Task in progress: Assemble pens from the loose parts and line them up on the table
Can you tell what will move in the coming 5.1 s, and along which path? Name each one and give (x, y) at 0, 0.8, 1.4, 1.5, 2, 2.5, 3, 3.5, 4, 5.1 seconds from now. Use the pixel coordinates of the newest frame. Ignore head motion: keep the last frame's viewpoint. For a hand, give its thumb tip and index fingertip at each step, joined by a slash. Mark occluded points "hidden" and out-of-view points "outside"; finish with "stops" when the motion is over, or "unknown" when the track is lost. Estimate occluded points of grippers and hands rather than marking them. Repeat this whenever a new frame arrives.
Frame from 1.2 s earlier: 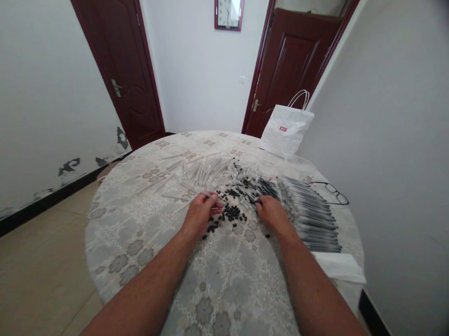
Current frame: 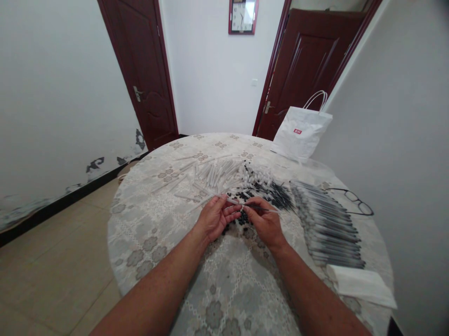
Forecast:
clear pen barrel: (228, 201) (226, 199) (221, 197) (220, 197) (219, 196) (228, 200) (236, 207) (220, 196) (226, 197) (230, 200)
thin pen refill: (260, 210) (256, 213) (249, 200) (247, 199) (246, 199) (237, 202) hidden hidden hidden hidden
small pen tip: hidden hidden hidden hidden hidden hidden hidden (244, 227) (243, 205) (246, 207)
left hand: (228, 195)/(227, 200) (226, 195)/(225, 198) (222, 192)/(219, 196) (220, 192)/(218, 196) (218, 191)/(216, 194) (232, 199)/(232, 199) (238, 205)/(239, 208) (223, 192)/(222, 197) (228, 195)/(226, 197) (234, 200)/(233, 199)
right hand: (246, 208)/(246, 205) (245, 211)/(242, 204) (261, 204)/(260, 194) (266, 202)/(264, 196) (264, 200)/(262, 198) (250, 206)/(246, 202) (247, 217)/(244, 210) (249, 231)/(247, 232) (244, 208)/(244, 205) (249, 206)/(247, 214)

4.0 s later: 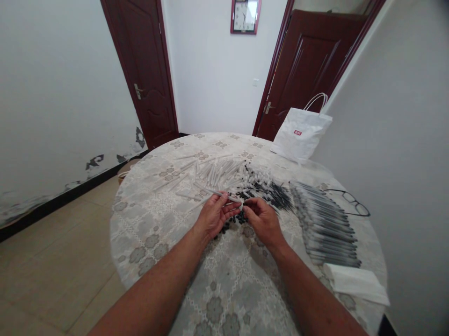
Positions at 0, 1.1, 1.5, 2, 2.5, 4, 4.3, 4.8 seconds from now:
clear pen barrel: (227, 196) (231, 199) (231, 201) (231, 201) (230, 200) (232, 203) (236, 202) (236, 201)
left hand: (229, 195)/(227, 196) (235, 199)/(233, 198) (235, 200)/(233, 199) (235, 201)/(234, 200) (235, 201)/(234, 200) (237, 202)/(235, 200) (235, 200)/(234, 198) (234, 199)/(234, 197)
right hand: (245, 208)/(244, 205) (250, 206)/(247, 213) (248, 209)/(246, 214) (249, 208)/(248, 216) (248, 210)/(247, 210) (248, 209)/(247, 212) (251, 206)/(251, 217) (252, 204)/(250, 216)

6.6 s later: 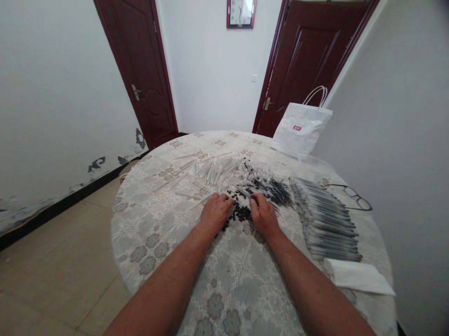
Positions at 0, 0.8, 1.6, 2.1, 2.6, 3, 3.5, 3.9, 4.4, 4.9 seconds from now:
clear pen barrel: (243, 194) (241, 195) (246, 201) (251, 205) (251, 206) (250, 207) (250, 206) (248, 208) (249, 210) (252, 213)
small black pen end cap: (232, 201) (226, 191) (232, 195) (238, 201) (238, 200) hidden hidden hidden hidden hidden
left hand: (228, 207)/(235, 203) (227, 196)/(226, 192) (230, 198)/(233, 194) (237, 204)/(237, 202) (236, 202)/(238, 199) (237, 202)/(239, 200) (236, 203)/(237, 200) (237, 204)/(240, 202) (240, 203)/(239, 203) (242, 205)/(243, 206)
right hand: (252, 201)/(250, 197) (253, 204)/(252, 199) (262, 211)/(260, 207) (266, 213)/(263, 209) (265, 216)/(263, 211) (265, 216)/(262, 211) (266, 216)/(263, 211) (262, 217)/(259, 212) (261, 218)/(260, 219) (262, 219)/(263, 221)

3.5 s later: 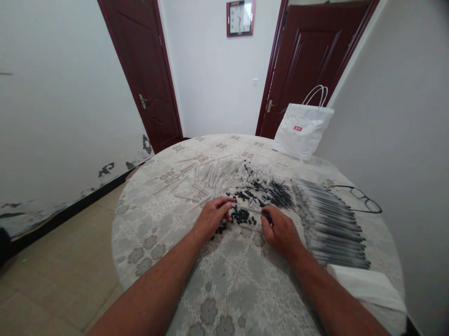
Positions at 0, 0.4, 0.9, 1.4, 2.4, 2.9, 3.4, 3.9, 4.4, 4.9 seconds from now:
clear pen barrel: (247, 208) (245, 210) (246, 212) (249, 215) (246, 217) (314, 183) (312, 184) (307, 184) hidden hidden
left hand: (232, 204)/(235, 201) (234, 205)/(237, 204) (236, 204)/(237, 204) (237, 207)/(239, 208) (242, 216)/(245, 213) (237, 216)/(240, 214) (232, 212)/(234, 210) (227, 207)/(229, 206) (223, 206)/(225, 203) (206, 201)/(208, 194)
right hand: (264, 218)/(261, 213) (260, 219)/(257, 214) (258, 220)/(257, 221) (259, 220)/(260, 224) (254, 223)/(252, 223) (317, 189)/(315, 188) (324, 193)/(316, 190) (310, 192)/(306, 187) (260, 204)/(261, 202) (256, 209)/(256, 206)

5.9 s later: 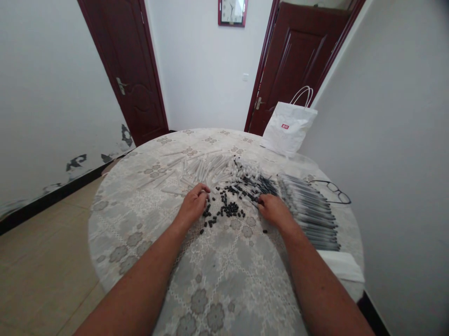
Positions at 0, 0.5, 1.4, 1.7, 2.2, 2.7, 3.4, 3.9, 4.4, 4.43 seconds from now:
clear pen barrel: (203, 190) (209, 190) (215, 194) (214, 194) (217, 195) (212, 191) (209, 191) (210, 192) stops
thin pen refill: hidden (255, 202) (255, 191) (251, 198) (248, 205) (232, 195) hidden hidden hidden hidden
small pen tip: hidden hidden hidden hidden hidden hidden hidden (242, 216) (236, 204) (235, 204)
left hand: (207, 196)/(211, 192) (216, 193)/(216, 189) (217, 192)/(217, 193) (214, 191)/(215, 192) (216, 192)/(218, 193) (214, 190)/(214, 191) (209, 187)/(211, 193) (213, 188)/(212, 192) (217, 191)/(217, 193) (217, 191)/(217, 193)
right hand: (259, 205)/(259, 205) (259, 208)/(258, 209) (241, 197)/(241, 194) (237, 200)/(237, 197) (234, 204)/(231, 203) (254, 192)/(243, 186) (253, 199)/(249, 197) (244, 216)/(245, 216) (237, 205)/(239, 203) (236, 205)/(238, 203)

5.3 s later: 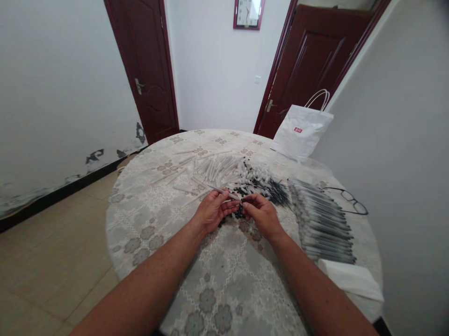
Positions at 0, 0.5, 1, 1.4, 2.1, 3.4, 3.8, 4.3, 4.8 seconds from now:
clear pen barrel: (225, 194) (226, 193) (228, 198) (228, 199) (229, 197) (235, 199) (238, 187) (250, 189) (254, 189)
left hand: (229, 192)/(228, 193) (232, 194)/(230, 193) (235, 198)/(232, 195) (235, 198)/(231, 197) (234, 198)/(231, 196) (236, 199)/(236, 200) (212, 181)/(213, 183) (220, 194)/(223, 193) (227, 193)/(229, 194)
right hand: (244, 204)/(244, 201) (243, 205)/(243, 202) (247, 202)/(245, 212) (245, 205)/(244, 210) (246, 205)/(244, 206) (248, 202)/(243, 213) (256, 198)/(254, 197) (267, 195)/(263, 193) (272, 192)/(268, 190)

